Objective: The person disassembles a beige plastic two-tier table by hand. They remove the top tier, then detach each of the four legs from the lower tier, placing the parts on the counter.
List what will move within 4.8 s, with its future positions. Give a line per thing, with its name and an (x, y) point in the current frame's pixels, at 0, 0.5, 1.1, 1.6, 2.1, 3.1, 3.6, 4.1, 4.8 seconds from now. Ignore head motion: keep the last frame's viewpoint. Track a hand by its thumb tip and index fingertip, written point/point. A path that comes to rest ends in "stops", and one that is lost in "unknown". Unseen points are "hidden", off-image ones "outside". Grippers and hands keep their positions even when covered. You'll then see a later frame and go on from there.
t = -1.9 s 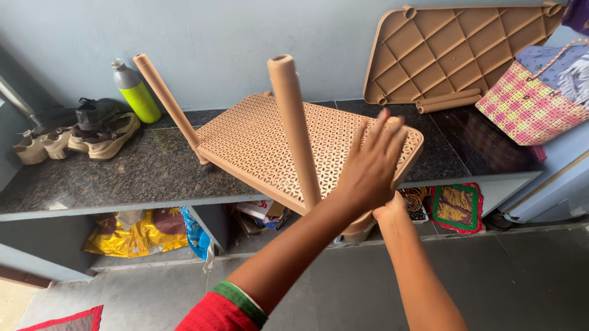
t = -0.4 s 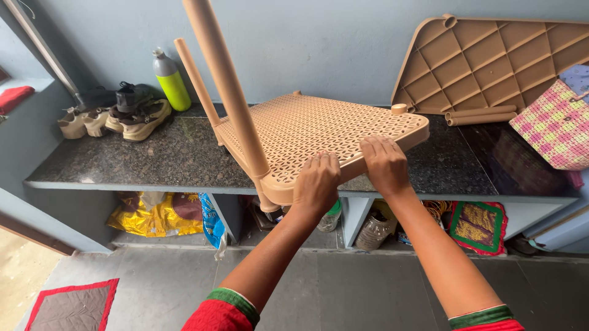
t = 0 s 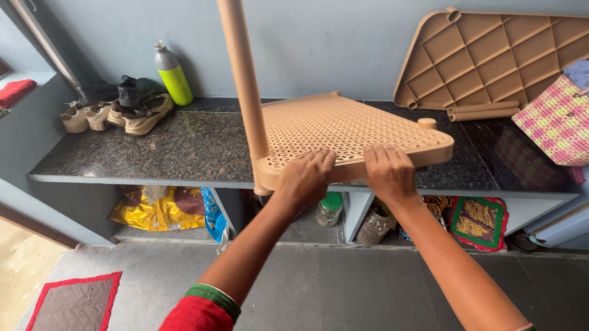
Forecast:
beige perforated plastic table tier: (336, 133) (314, 133) (294, 128) (282, 129) (267, 138) (274, 118) (266, 123) (272, 123) (296, 115)
beige plastic tube leg: (244, 78) (216, 70) (199, 61) (189, 60) (187, 49) (195, 35) (171, 44) (188, 41) (189, 89)
left hand: (320, 167)/(332, 150) (311, 162)/(317, 152) (315, 155)/(326, 145) (304, 158)/(319, 144) (247, 159)/(259, 143) (261, 149)/(271, 131) (287, 168)/(303, 138) (247, 155)/(271, 137) (241, 157)/(236, 140)
right hand: (372, 152)/(368, 145) (329, 164)/(326, 155) (359, 154)/(351, 144) (363, 168)/(364, 144) (305, 178)/(298, 163) (336, 182)/(341, 149) (313, 145)/(316, 140) (298, 152)/(297, 147) (263, 141)/(262, 137)

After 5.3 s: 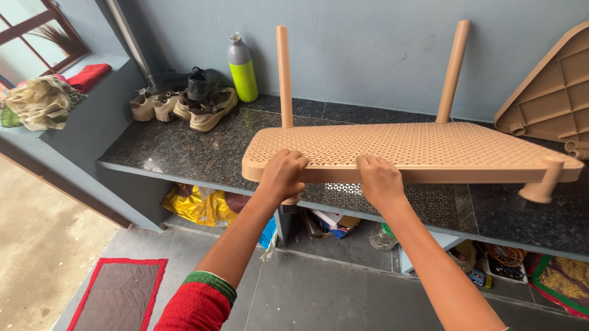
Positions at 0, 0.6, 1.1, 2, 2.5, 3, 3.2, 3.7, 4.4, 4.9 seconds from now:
beige perforated plastic table tier: (405, 150) (375, 138) (366, 135) (364, 129) (360, 129) (317, 84) stops
beige plastic tube leg: (284, 77) (281, 54) (282, 48) (288, 41) (288, 41) (288, 43) (288, 43) (288, 43) (281, 35) (285, 55)
left hand: (298, 180)/(303, 169) (291, 168)/(299, 156) (286, 176)/(288, 159) (274, 173)/(278, 153) (277, 173)/(278, 159) (277, 131)/(279, 113) (274, 121)/(276, 104) (272, 86)/(272, 66) (274, 55)/(271, 34) (285, 51)/(279, 35)
right hand: (366, 176)/(360, 161) (344, 180)/(343, 157) (331, 170)/(330, 158) (323, 165)/(317, 148) (317, 163)/(319, 160) (293, 128)/(299, 120) (281, 112)/(288, 98) (278, 64)/(281, 53) (271, 15)/outside (273, 19)/(278, 15)

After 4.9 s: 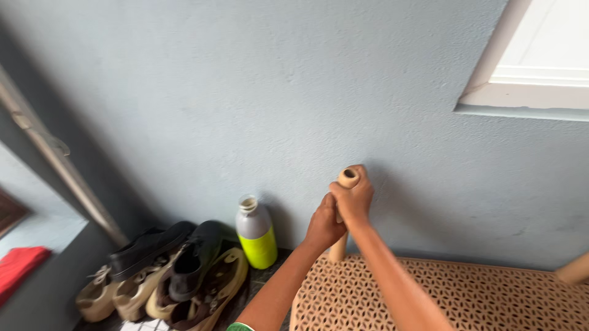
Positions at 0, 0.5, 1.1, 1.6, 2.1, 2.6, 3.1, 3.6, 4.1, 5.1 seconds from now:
beige plastic tube leg: (342, 213) (341, 224) (340, 224) (338, 219) (342, 213) (347, 215) (347, 217) (345, 217) (344, 218) (354, 197)
left hand: (351, 222)/(337, 192) (356, 223)/(356, 207) (357, 219)/(353, 207) (353, 217)/(346, 203) (355, 220)/(340, 198) (359, 225)/(345, 204) (356, 228)/(343, 202) (355, 232)/(339, 215) (353, 234)/(337, 211) (362, 220)/(344, 201)
right hand: (334, 183)/(344, 175) (324, 190)/(333, 191) (326, 192)/(336, 191) (319, 194)/(330, 187) (323, 200)/(332, 191) (330, 208)/(335, 195) (328, 210)/(335, 197) (327, 210)/(335, 196) (324, 212)/(332, 201) (329, 197)/(345, 179)

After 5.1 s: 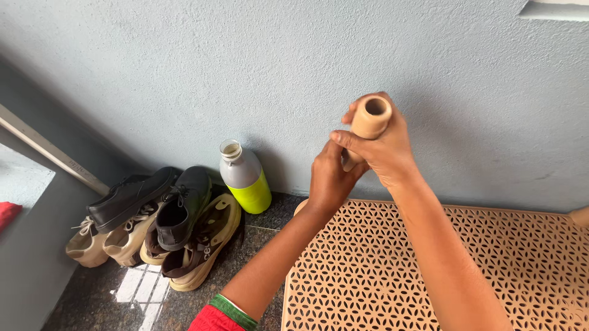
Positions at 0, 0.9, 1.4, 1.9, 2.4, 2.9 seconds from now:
beige plastic tube leg: (362, 133) (334, 145) (333, 167) (371, 172) (439, 207) (510, 239)
left hand: (372, 162)/(351, 139) (336, 164)/(330, 133) (341, 176)/(346, 144) (332, 183)/(351, 153) (387, 217)/(418, 185) (449, 244)/(495, 214)
right hand: (333, 137)/(354, 112) (387, 141)/(437, 102) (366, 162)/(359, 143) (396, 175)/(404, 151) (467, 212)/(487, 188) (566, 240)/(578, 216)

